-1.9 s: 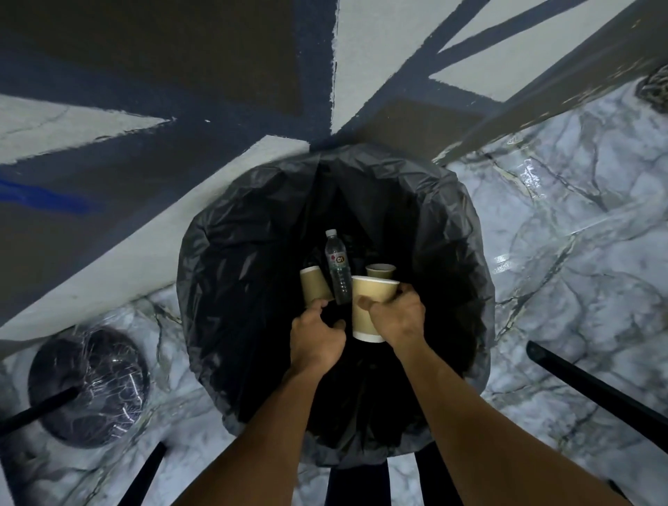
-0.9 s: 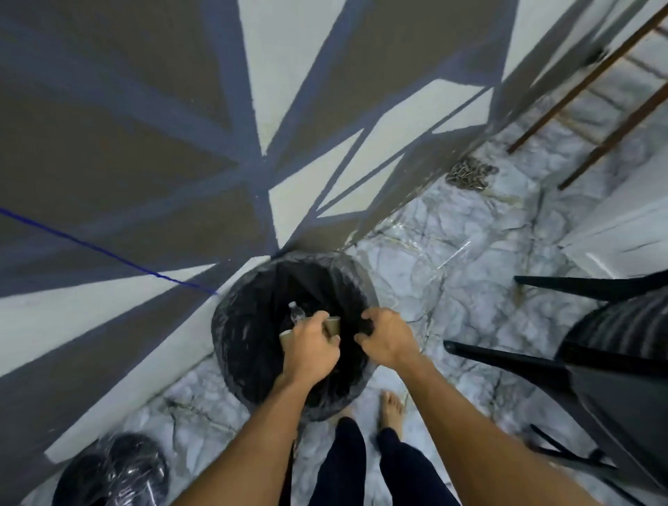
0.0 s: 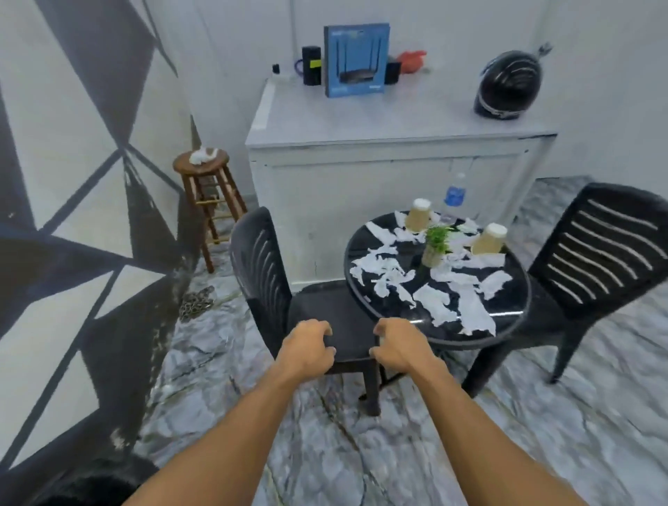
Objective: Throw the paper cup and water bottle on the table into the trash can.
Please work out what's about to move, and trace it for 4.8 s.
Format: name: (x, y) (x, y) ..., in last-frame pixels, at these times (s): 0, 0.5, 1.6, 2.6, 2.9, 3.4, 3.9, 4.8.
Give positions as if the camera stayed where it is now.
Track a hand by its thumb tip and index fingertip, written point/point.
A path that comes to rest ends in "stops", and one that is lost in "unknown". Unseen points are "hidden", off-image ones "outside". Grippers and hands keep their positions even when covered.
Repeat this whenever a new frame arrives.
brown paper cup: (488, 239) (488, 239) (485, 240) (426, 157) (338, 197) (148, 363) (39, 475) outside
water bottle with blue label: (454, 198) (454, 198) (460, 187) (413, 164) (318, 215) (108, 432) outside outside
left hand: (334, 347)/(329, 331) (433, 295)/(431, 283) (460, 191)/(454, 181) (423, 159)/(406, 144) (328, 208)/(302, 196) (117, 406)/(53, 430) outside outside
right hand: (372, 349)/(374, 334) (457, 305)/(459, 294) (489, 234)/(484, 223) (433, 162)/(437, 153) (344, 208)/(344, 191) (162, 375)/(152, 349) (43, 484)/(44, 461) outside

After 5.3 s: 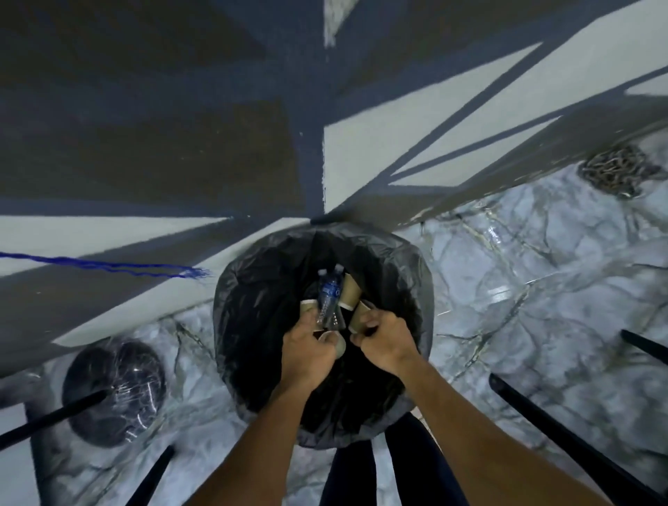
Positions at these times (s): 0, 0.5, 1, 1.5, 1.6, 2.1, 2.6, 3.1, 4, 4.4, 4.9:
left hand: (337, 333)/(328, 313) (429, 387)/(417, 329) unknown
right hand: (355, 339)/(361, 327) (490, 447)/(488, 401) unknown

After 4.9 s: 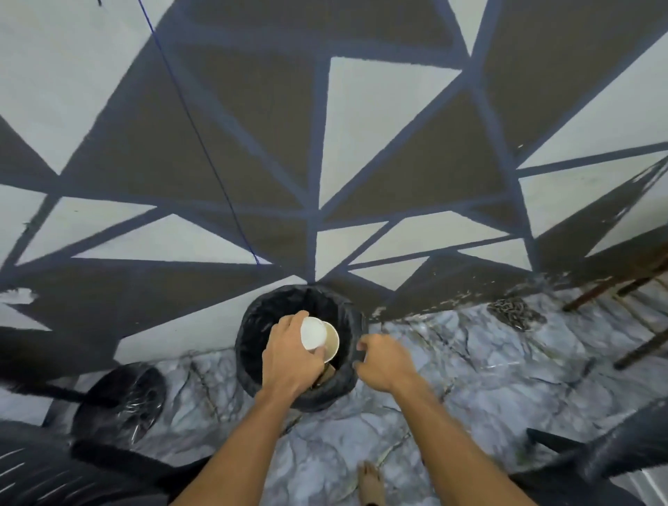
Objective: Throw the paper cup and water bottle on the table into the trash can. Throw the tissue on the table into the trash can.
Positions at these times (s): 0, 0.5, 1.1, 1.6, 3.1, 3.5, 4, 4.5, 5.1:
brown paper cup: (319, 338) (297, 315) (303, 321) (301, 325) hidden hidden hidden hidden hidden
left hand: (323, 347)/(305, 311) (300, 320)/(283, 297) (304, 327)/(295, 309) (304, 331)/(301, 315) outside outside outside outside outside
right hand: (358, 365)/(358, 355) (328, 318)/(327, 315) (316, 326)/(317, 325) (317, 325)/(320, 323) outside outside outside outside outside

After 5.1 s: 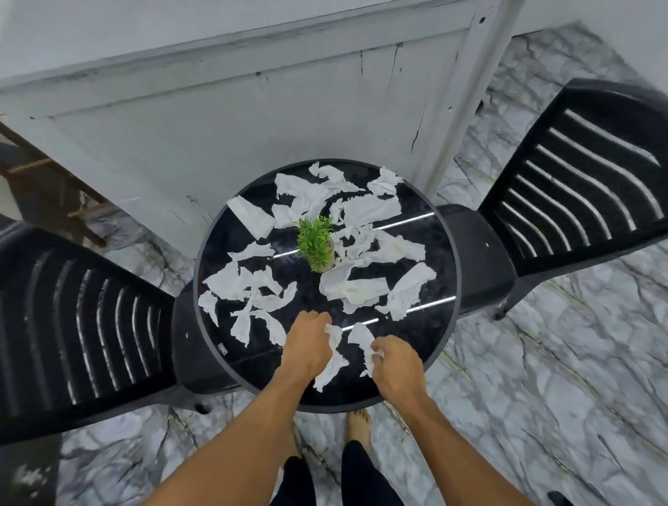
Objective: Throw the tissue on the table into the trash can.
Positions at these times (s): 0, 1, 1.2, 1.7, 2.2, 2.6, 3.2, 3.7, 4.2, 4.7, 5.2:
bunch of white tissue pieces: (331, 357) (335, 308) (354, 296) (355, 287) (360, 279) (371, 278) (325, 308) (275, 327) (255, 316) (253, 296) (272, 279)
bunch of white tissue pieces: (363, 345) (358, 331) (394, 309) (395, 299) (388, 294) (395, 290) (347, 318) (312, 320) (276, 335) (295, 318) (297, 300)
left hand: (320, 334)/(329, 326) (340, 310)/(336, 305) (357, 299)/(357, 296) (332, 288)/(339, 286) (353, 294)/(348, 272) (373, 298)/(373, 292) (313, 332)/(322, 320) (270, 357)/(281, 351) (244, 343)/(253, 328) (251, 306)/(252, 292) (268, 288)/(272, 273)
right hand: (381, 354)/(374, 348) (377, 336)/(365, 335) (388, 314)/(402, 312) (413, 300)/(404, 297) (401, 291)/(397, 287) (388, 302)/(399, 288) (359, 315)/(352, 320) (323, 318)/(313, 313) (283, 326)/(277, 330) (304, 319)/(300, 326) (296, 307)/(301, 314)

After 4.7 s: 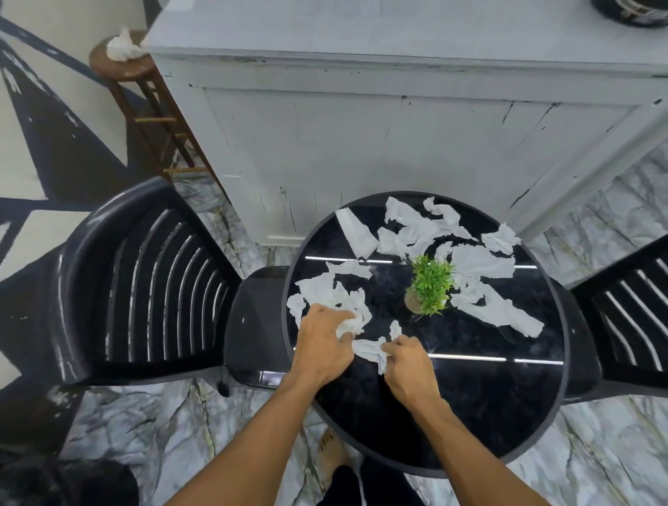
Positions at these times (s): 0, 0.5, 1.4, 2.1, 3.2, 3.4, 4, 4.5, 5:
bunch of white tissue pieces: (350, 318) (370, 301) (318, 278) (332, 297) (232, 368) (111, 440) outside outside outside
bunch of white tissue pieces: (374, 349) (385, 331) (350, 275) (369, 307) (279, 358) (178, 411) outside outside outside
left hand: (351, 330)/(354, 315) (366, 315)/(372, 300) (333, 316)/(340, 310) (322, 324)/(331, 315) (247, 389)/(240, 372) (145, 454)/(136, 436) outside outside outside
right hand: (391, 358)/(383, 362) (388, 344)/(393, 353) (355, 284)/(355, 261) (380, 322)/(377, 324) (282, 368)/(279, 365) (182, 425)/(178, 415) outside outside outside

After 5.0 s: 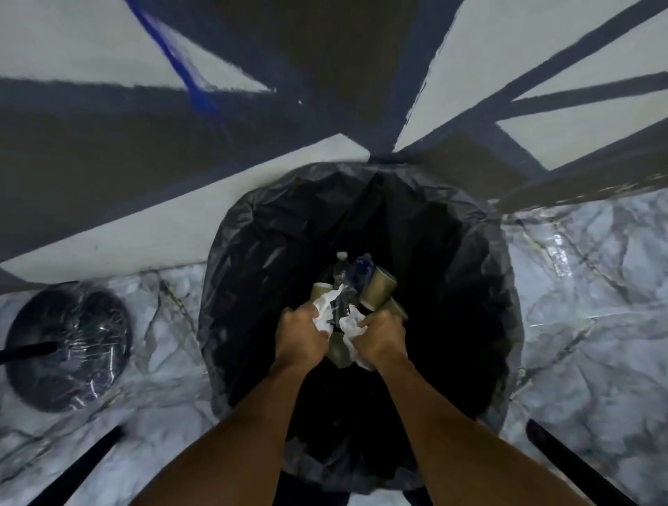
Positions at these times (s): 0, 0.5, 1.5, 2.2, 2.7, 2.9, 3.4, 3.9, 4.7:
bunch of white tissue pieces: (326, 310) (320, 293) hidden hidden hidden hidden hidden hidden hidden
bunch of white tissue pieces: (354, 330) (335, 317) hidden hidden hidden hidden hidden hidden hidden
left hand: (328, 335)/(320, 315) (312, 312)/(311, 300) unknown
right hand: (339, 326)/(356, 332) (337, 326)/(341, 320) unknown

